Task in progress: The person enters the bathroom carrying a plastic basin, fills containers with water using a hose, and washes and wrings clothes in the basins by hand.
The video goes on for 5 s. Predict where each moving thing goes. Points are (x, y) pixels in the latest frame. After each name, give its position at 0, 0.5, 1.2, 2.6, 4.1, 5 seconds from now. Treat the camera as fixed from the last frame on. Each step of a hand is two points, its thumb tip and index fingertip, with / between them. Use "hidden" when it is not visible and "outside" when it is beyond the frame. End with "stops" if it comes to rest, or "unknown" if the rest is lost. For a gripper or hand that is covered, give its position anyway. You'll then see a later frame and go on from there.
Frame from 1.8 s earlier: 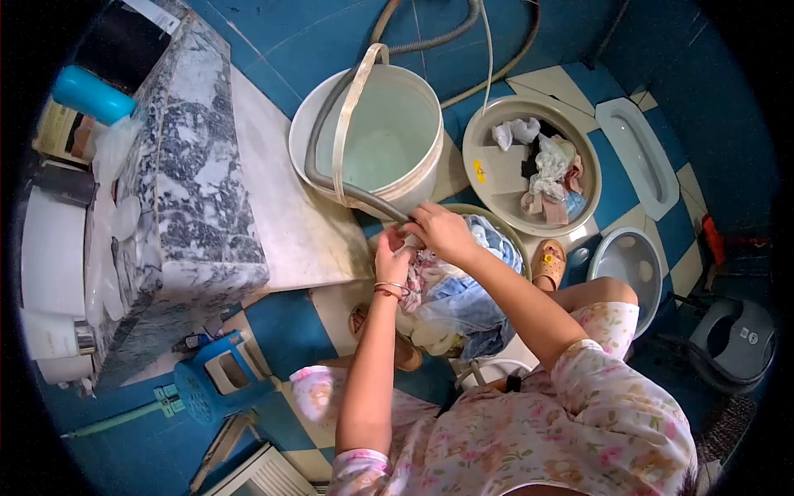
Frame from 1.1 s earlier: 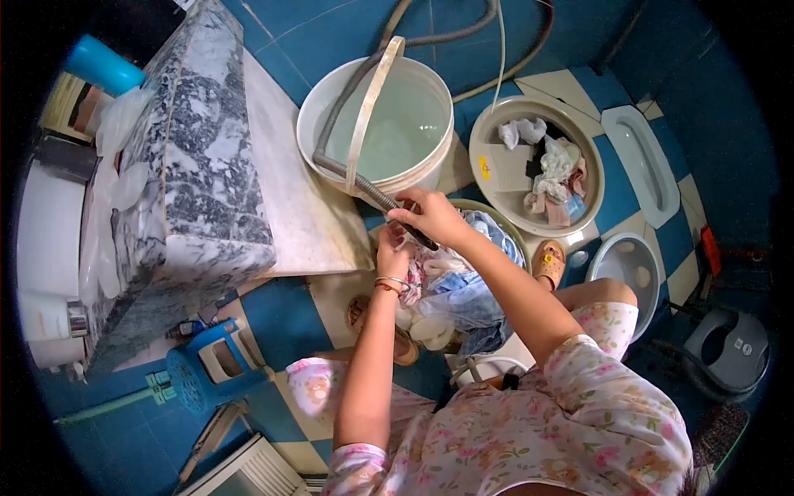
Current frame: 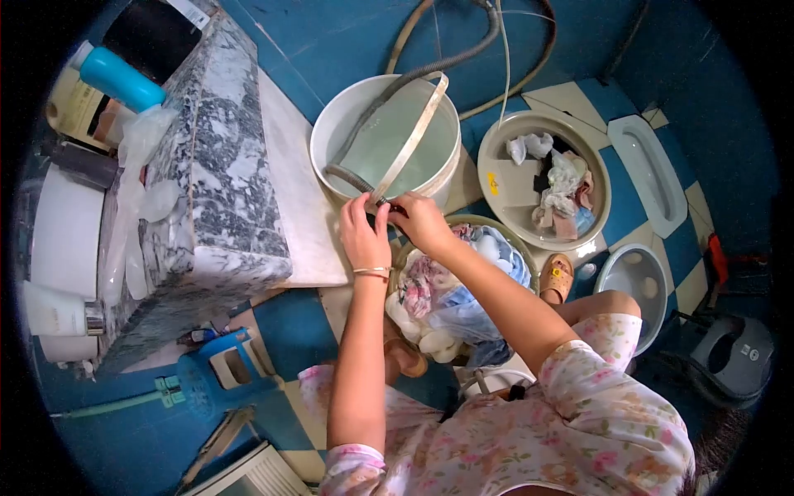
grey corrugated hose: (370, 112) (373, 98) (369, 97) (360, 135) (361, 123) (376, 111)
white bucket handle: (422, 124) (344, 94) (361, 96) (378, 108) (458, 146) (471, 150)
left hand: (381, 205)/(363, 197) (336, 186)/(333, 191) (350, 191)/(339, 199) (363, 228)/(343, 198) (388, 243)/(379, 221) (390, 237)/(383, 221)
right hand: (391, 216)/(393, 205) (386, 233)/(391, 218) (370, 202)/(375, 194) (385, 227)/(387, 214) (468, 191)/(468, 183) (465, 171)/(465, 166)

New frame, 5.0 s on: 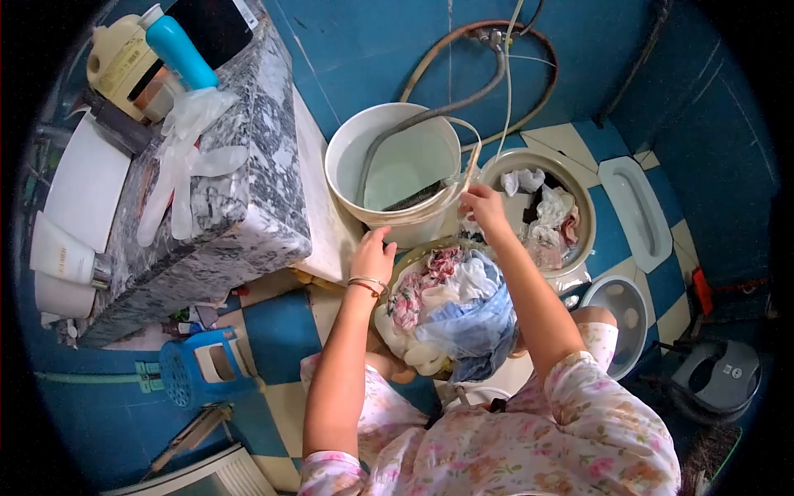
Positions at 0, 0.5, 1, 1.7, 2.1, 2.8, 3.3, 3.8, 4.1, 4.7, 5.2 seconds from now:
white bucket handle: (469, 177) (427, 234) stops
pink floral garment: (419, 284) (419, 284) (419, 284) (422, 278) (425, 281) (430, 270) (431, 296) (436, 322) (441, 317) (470, 317) (425, 320)
left hand: (391, 245)/(386, 230) (400, 254)/(392, 243) (405, 281)/(395, 258) (423, 308)/(407, 297) (427, 318)/(417, 292) (438, 276)/(429, 272) (403, 313)/(391, 299) (395, 323)/(378, 311) (388, 315)/(376, 306) (411, 351)/(406, 344) (382, 318)/(383, 301)
right hand: (463, 193)/(463, 190) (474, 178)/(477, 168) (512, 44)/(515, 24) (442, 253)/(440, 248) (441, 281)/(445, 265) (440, 286)/(445, 247) (470, 277)/(464, 277) (508, 271)/(500, 266) (515, 293)/(496, 297) (455, 381)/(467, 326) (473, 299)/(474, 278)

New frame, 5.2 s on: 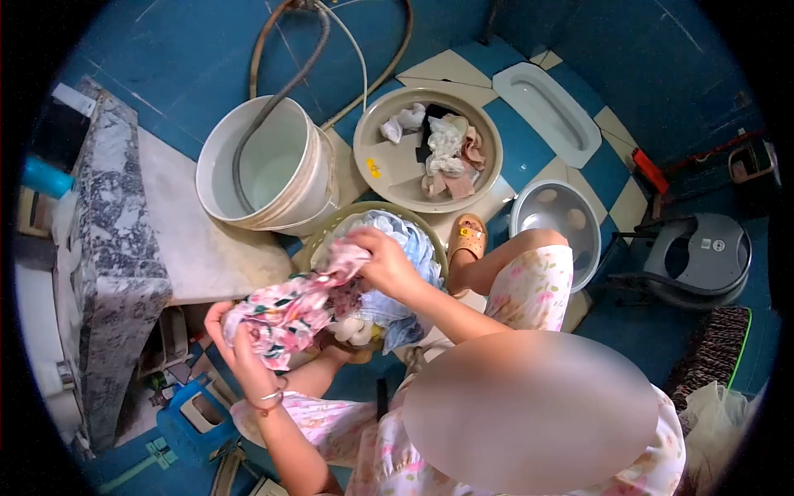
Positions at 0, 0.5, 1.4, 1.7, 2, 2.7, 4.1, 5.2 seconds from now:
pink floral garment: (292, 310) (342, 263) (329, 274) (316, 289) (325, 276) (372, 282) hidden (372, 277)
left hand: (245, 324)/(241, 307) (344, 283)/(333, 271) (289, 269)/(305, 254) (271, 274)/(295, 252) (300, 269)/(313, 261) (364, 274)/(352, 274) (361, 264)/(353, 260) (362, 276)/(363, 284)
right hand: (351, 266)/(348, 245) (368, 268)/(364, 253) (321, 284)/(314, 273) (291, 310)/(292, 294) (308, 268)/(320, 254) (373, 262)/(376, 257) (361, 259)/(374, 257) (366, 270)/(370, 262)

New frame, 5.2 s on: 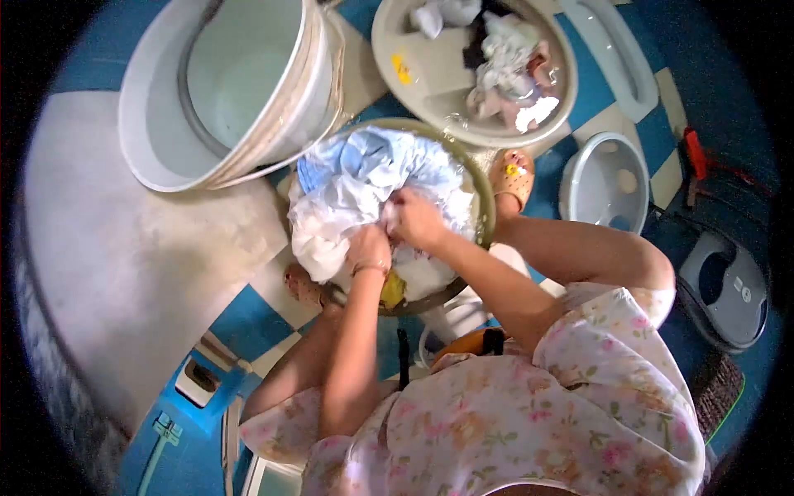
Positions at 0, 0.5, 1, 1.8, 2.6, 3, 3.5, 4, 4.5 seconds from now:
pink floral garment: (391, 223) (291, 385) (606, 171) (616, 185) (616, 185) (616, 185) (616, 185) (616, 185) hidden
light blue garment: (378, 167) (378, 167) (378, 167) (378, 167) (388, 188) (379, 189) (632, 301) hidden (625, 188)
left hand: (382, 229)/(380, 236) outside/(328, 487) (400, 481)/(330, 463) (377, 305)/(356, 286) (390, 279)/(377, 272) (375, 270)/(367, 262) (366, 281)/(356, 274) (365, 278)/(357, 272) (371, 278)/(361, 267)
right hand: (390, 227)/(394, 211) outside unknown

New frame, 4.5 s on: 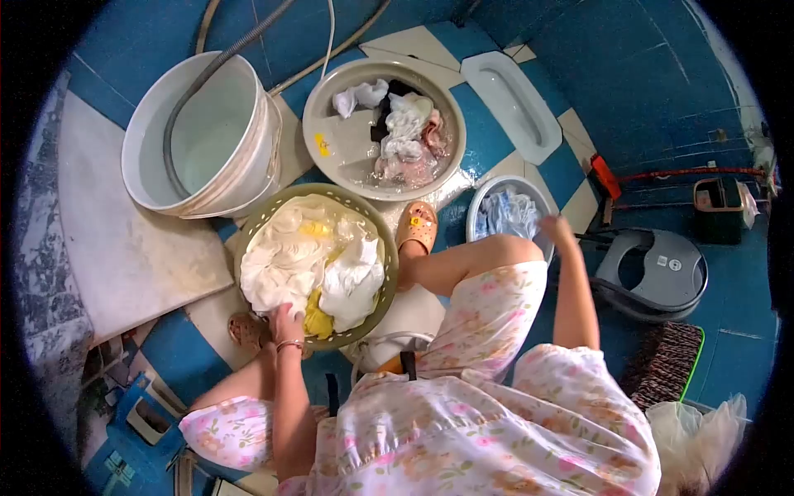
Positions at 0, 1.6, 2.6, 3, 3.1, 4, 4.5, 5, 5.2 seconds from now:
white garment: (352, 283) (152, 470) (302, 344) (229, 389) (200, 419) (318, 277) (331, 277) (334, 275) (336, 266)
right hand: (538, 224)/(541, 223) (355, 296)/(310, 159) (346, 337)/(328, 310) outside/(220, 467) outside (357, 275)/(354, 262) (347, 259)/(351, 260) (342, 284)/(343, 265) (299, 177)/(305, 169)

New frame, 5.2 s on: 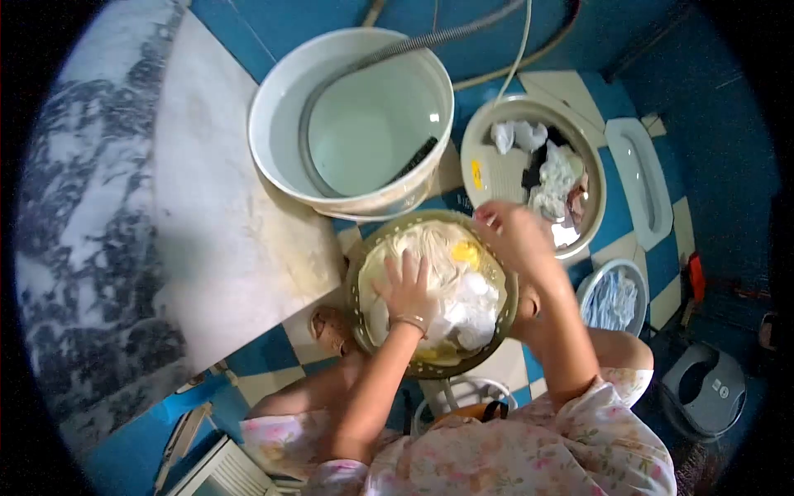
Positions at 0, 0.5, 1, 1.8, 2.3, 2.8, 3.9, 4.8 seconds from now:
grey corrugated hose: (337, 77) (337, 77) (337, 77) (346, 78) (357, 70) (375, 52) (385, 59) (365, 73)
left hand: (434, 304)/(420, 267) (426, 333)/(409, 301) (418, 313)/(408, 301) (418, 315)/(413, 304) (414, 315)/(408, 299) (445, 328)/(427, 280) (456, 329)/(441, 281) (454, 326)/(439, 278)
right hand: (481, 226)/(485, 217) outside outside (356, 193)/(351, 188) (371, 182)/(368, 174) (512, 142)/(507, 135) (471, 162)/(472, 144) (455, 162)/(455, 139)

